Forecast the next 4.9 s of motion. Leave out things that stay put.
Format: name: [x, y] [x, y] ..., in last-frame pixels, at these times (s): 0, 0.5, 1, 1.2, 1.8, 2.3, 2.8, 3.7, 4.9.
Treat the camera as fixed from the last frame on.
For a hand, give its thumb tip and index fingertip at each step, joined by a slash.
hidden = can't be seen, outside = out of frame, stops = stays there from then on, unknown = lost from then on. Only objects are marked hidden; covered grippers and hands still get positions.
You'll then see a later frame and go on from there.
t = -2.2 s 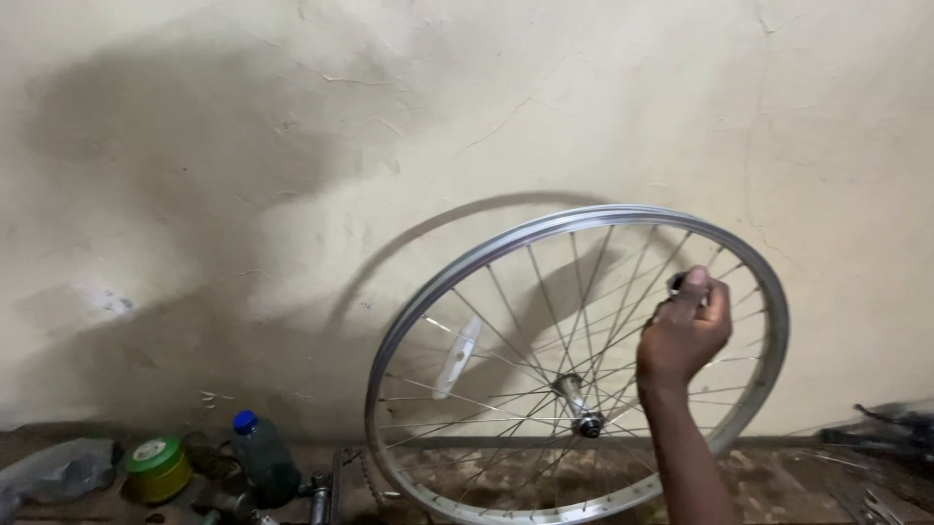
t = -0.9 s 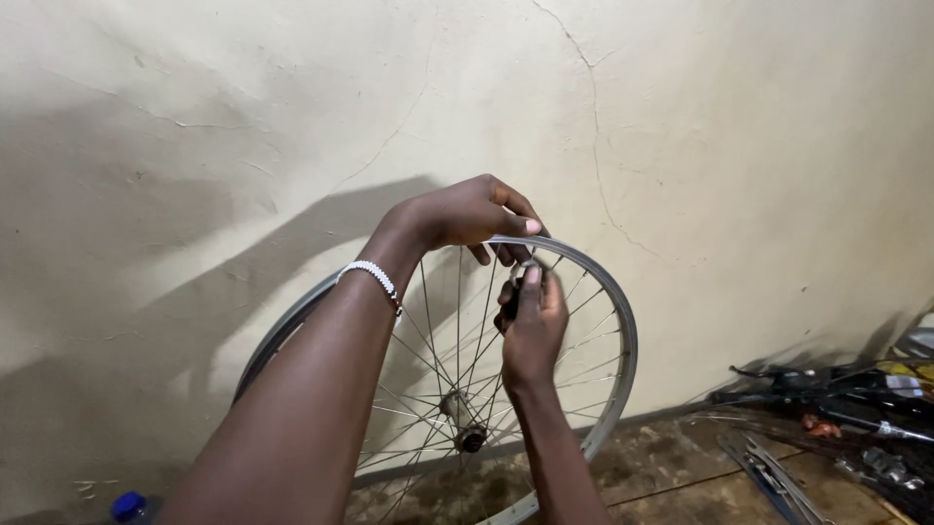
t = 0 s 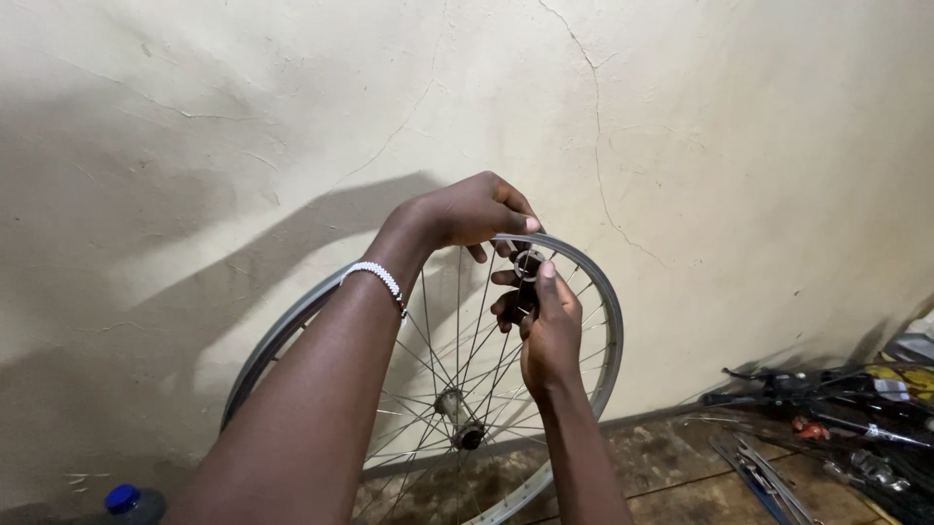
round metal spoke wrench: [530, 265] [524, 264] [521, 261] [521, 259] [522, 260] [519, 258] [513, 253] stops
left hand: [525, 224]/[530, 227] [522, 225]/[527, 231] [523, 228]/[526, 233] [525, 226]/[526, 232] [520, 221]/[524, 230] [516, 223]/[521, 231] [510, 219]/[514, 226] [514, 217]/[516, 219] [501, 211]/[508, 220]
right hand: [553, 264]/[517, 261] [549, 260]/[515, 258] [540, 256]/[508, 252] [541, 254]/[510, 261] [518, 254]/[512, 258] [538, 258]/[517, 257] [534, 249]/[514, 248] [504, 243]/[517, 248] [516, 243]/[514, 256]

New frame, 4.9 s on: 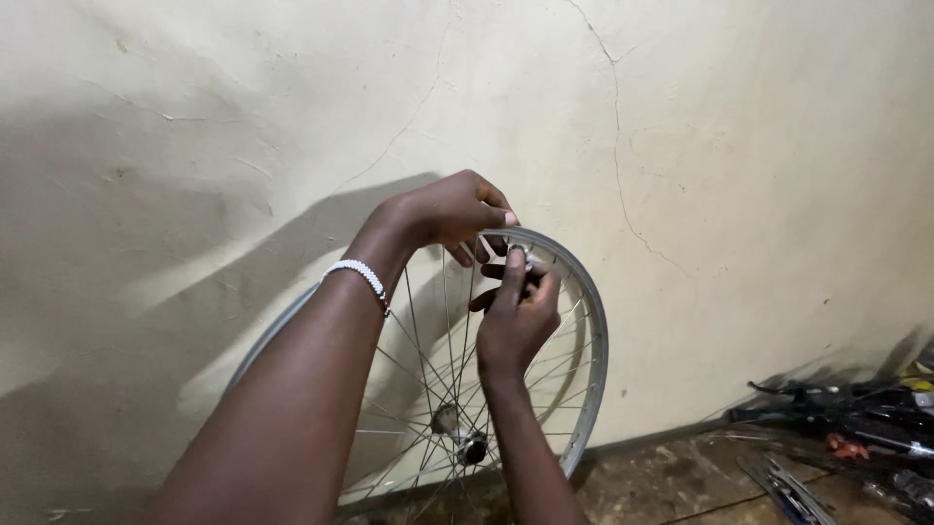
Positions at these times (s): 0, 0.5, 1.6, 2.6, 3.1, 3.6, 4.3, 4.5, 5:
right hand: [517, 250]/[516, 264] [527, 263]/[511, 252] [506, 265]/[509, 254] [522, 272]/[515, 262] [520, 268]/[514, 262] [509, 263]/[507, 264] [501, 257]/[497, 275] [500, 254]/[507, 266] [504, 274]/[505, 273]

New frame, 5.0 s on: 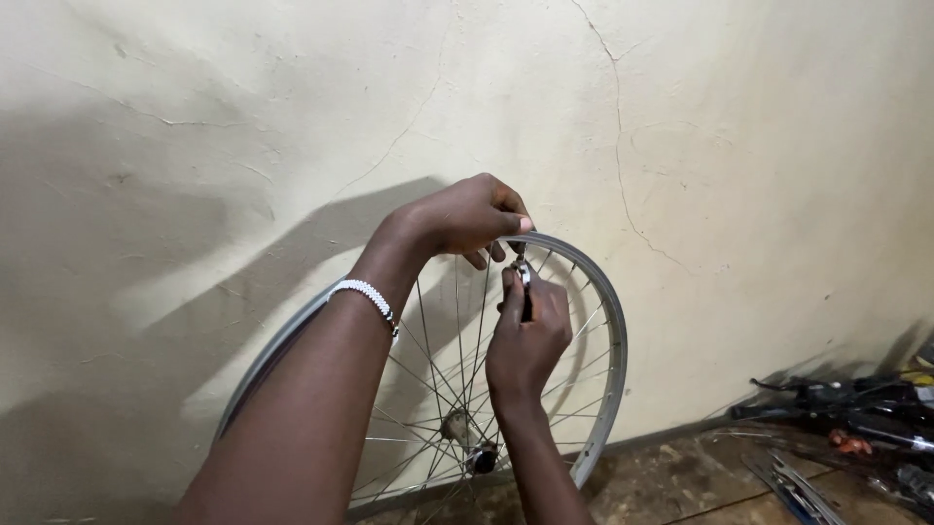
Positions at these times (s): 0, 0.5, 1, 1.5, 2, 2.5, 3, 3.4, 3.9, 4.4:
left hand: [516, 222]/[525, 231] [531, 225]/[516, 233] [515, 253]/[542, 235] [528, 265]/[537, 246] [529, 237]/[538, 232] [531, 237]/[538, 234] [534, 239]/[541, 237] [537, 239]/[540, 239] [541, 249]/[541, 248] [528, 255]/[534, 255]
right hand: [512, 274]/[513, 273] [523, 275]/[525, 273] [541, 258]/[529, 262] [543, 262]/[524, 264] [537, 280]/[532, 277] [540, 287]/[540, 275] [541, 288]/[551, 273] [552, 285]/[547, 279] [557, 284]/[543, 277] [542, 289]/[535, 279]

